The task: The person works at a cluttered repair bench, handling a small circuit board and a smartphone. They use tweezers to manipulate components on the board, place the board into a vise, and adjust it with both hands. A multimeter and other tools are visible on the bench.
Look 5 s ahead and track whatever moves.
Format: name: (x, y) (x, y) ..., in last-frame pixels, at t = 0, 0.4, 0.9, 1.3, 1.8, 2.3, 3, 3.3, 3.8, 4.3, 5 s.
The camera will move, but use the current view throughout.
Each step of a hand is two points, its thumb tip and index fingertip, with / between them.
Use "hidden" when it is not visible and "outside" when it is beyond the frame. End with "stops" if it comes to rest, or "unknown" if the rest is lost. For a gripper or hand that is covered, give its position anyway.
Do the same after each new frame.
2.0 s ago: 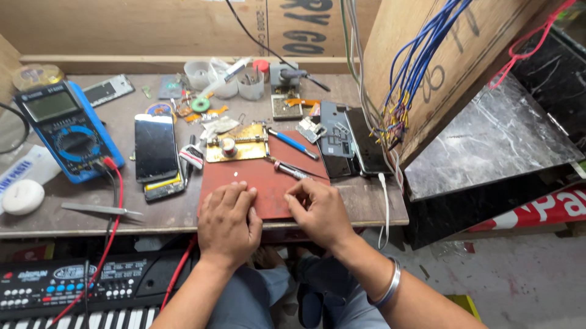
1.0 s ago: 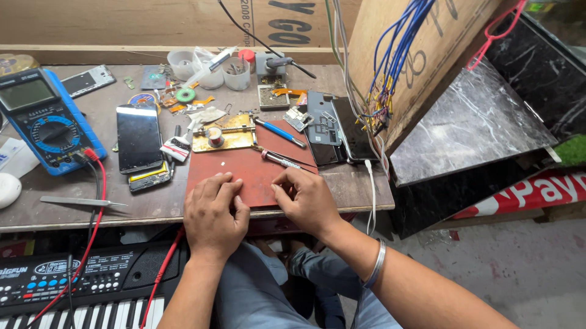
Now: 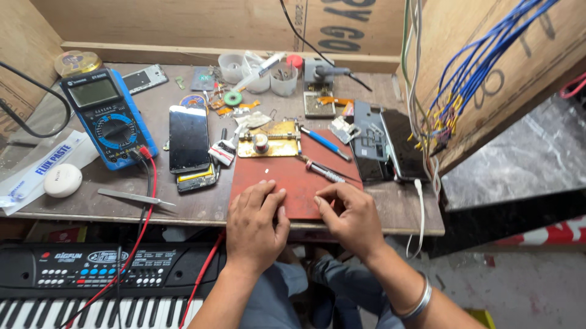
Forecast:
black phone screen panel: (189, 139) (189, 139) (189, 139) (189, 139) (196, 130) (200, 125) (110, 108) (81, 139) (49, 125) (100, 96) (102, 97)
left hand: (283, 211)/(281, 192) (281, 213)/(280, 196) (269, 207)/(269, 194) (170, 178)/(159, 166) (209, 142)/(177, 117) (219, 143)/(176, 110) (116, 123)/(56, 100) (99, 151)/(29, 121) (111, 134)/(13, 120) (140, 110)/(74, 85) (143, 114)/(84, 96)
right hand: (319, 200)/(322, 198) (320, 202)/(322, 200) (325, 205)/(327, 203) (329, 204)/(330, 202) stops

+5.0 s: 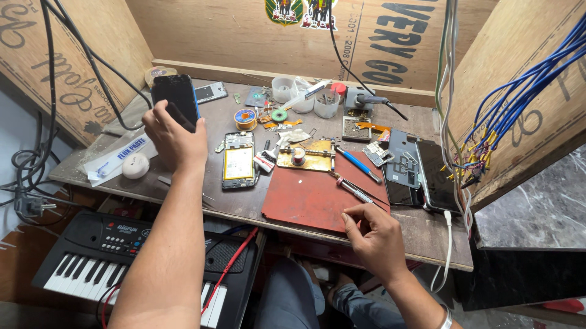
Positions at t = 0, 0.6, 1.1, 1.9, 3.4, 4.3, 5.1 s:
silver precision screwdriver: (355, 191) (355, 191) (355, 191) (355, 191) (355, 198) (307, 196) hidden
thin metal tweezers: (372, 196) (372, 196) (372, 196) (372, 196) (356, 185) (369, 196) (363, 193)
left hand: (202, 121)/(164, 102) (217, 124)/(178, 102) (257, 171)/(222, 137) (329, 186)/(334, 173) (343, 201)/(344, 153) (308, 166)/(292, 145) (260, 158)/(251, 141)
right hand: (346, 217)/(349, 216) (344, 216)/(347, 215) (346, 217)/(349, 216) (357, 214)/(360, 214) (374, 200)/(372, 190) (381, 215)/(384, 211) (371, 207)/(375, 204)

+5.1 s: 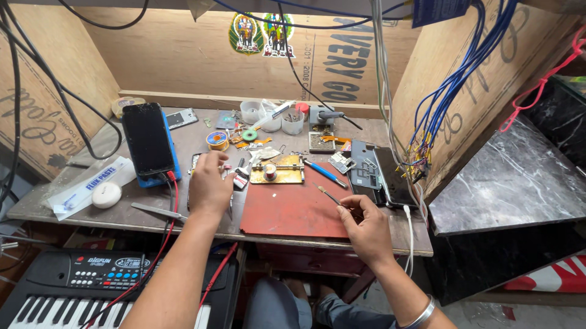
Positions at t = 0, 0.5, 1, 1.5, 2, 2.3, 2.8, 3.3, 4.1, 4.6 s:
thin metal tweezers: (332, 197) (333, 197) (335, 195) (333, 195) (338, 192) (368, 192) (365, 186) (359, 183) (352, 192) (324, 201)
small phone circuit board: (342, 163) (342, 163) (342, 163) (342, 163) (342, 163) (342, 163) (336, 153) (303, 193) (300, 202) (299, 205)
white and red glue tube: (239, 179) (227, 171) (214, 163) (240, 183) (237, 194) stops
left hand: (234, 174)/(225, 160) (252, 183)/(247, 159) (215, 164)/(197, 145) (236, 173)/(234, 157) (306, 178)/(311, 165) (340, 167)/(337, 141) (343, 165)/(340, 137) (311, 192)/(302, 173) (306, 203)/(295, 187) (311, 207)/(301, 176)
right hand: (340, 208)/(344, 205) (340, 208)/(344, 205) (343, 206)/(345, 204) (343, 207)/(346, 205) (349, 205)/(349, 201) (369, 201)/(369, 197) (370, 202)/(371, 197) (369, 202)/(372, 199) (355, 203)/(360, 198) (332, 212)/(332, 201)

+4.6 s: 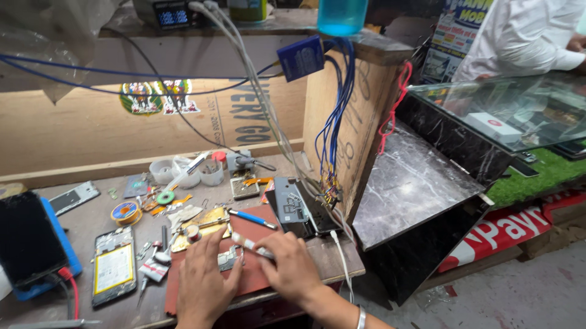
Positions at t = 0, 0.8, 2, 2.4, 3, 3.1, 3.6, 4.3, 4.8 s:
left hand: (239, 261)/(222, 231) (256, 251)/(243, 223) (245, 261)/(231, 235) (245, 262)/(231, 235) (246, 263)/(232, 237) stops
right hand: (261, 261)/(259, 249) outside unknown

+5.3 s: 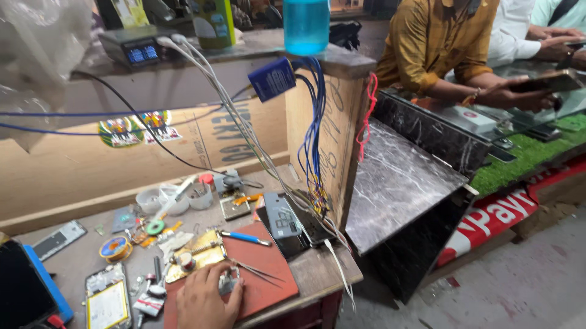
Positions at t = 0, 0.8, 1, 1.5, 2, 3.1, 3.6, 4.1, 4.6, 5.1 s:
right hand: (582, 297)/(463, 204) (387, 196)/(333, 197) (280, 250)/(265, 240) (244, 263)/(241, 249) (241, 255)/(239, 243) (276, 233)/(275, 230) (265, 255)/(265, 250) (268, 261)/(267, 255) (272, 258)/(272, 253) (274, 256)/(273, 252)

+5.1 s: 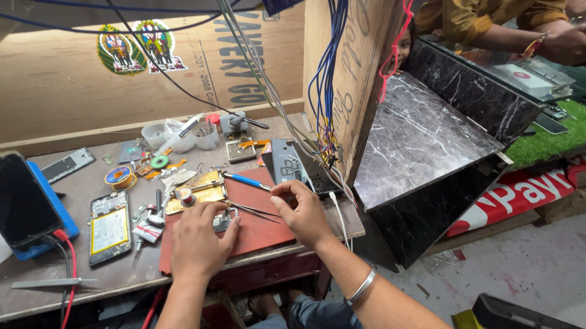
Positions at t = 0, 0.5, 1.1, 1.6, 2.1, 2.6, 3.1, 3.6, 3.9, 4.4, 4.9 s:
thin metal tweezers: (252, 210) (252, 210) (252, 210) (252, 210) (252, 210) (252, 210) (252, 210) (247, 208) (247, 208) (237, 204) (241, 207)
right hand: (276, 201)/(276, 196) (280, 203)/(280, 198) (454, 288)/(458, 238) (447, 299)/(453, 284) outside (323, 233)/(314, 210) (252, 194)/(250, 183) (250, 215)/(247, 202) (255, 215)/(252, 206) (245, 209)/(246, 198) (247, 212)/(244, 203)

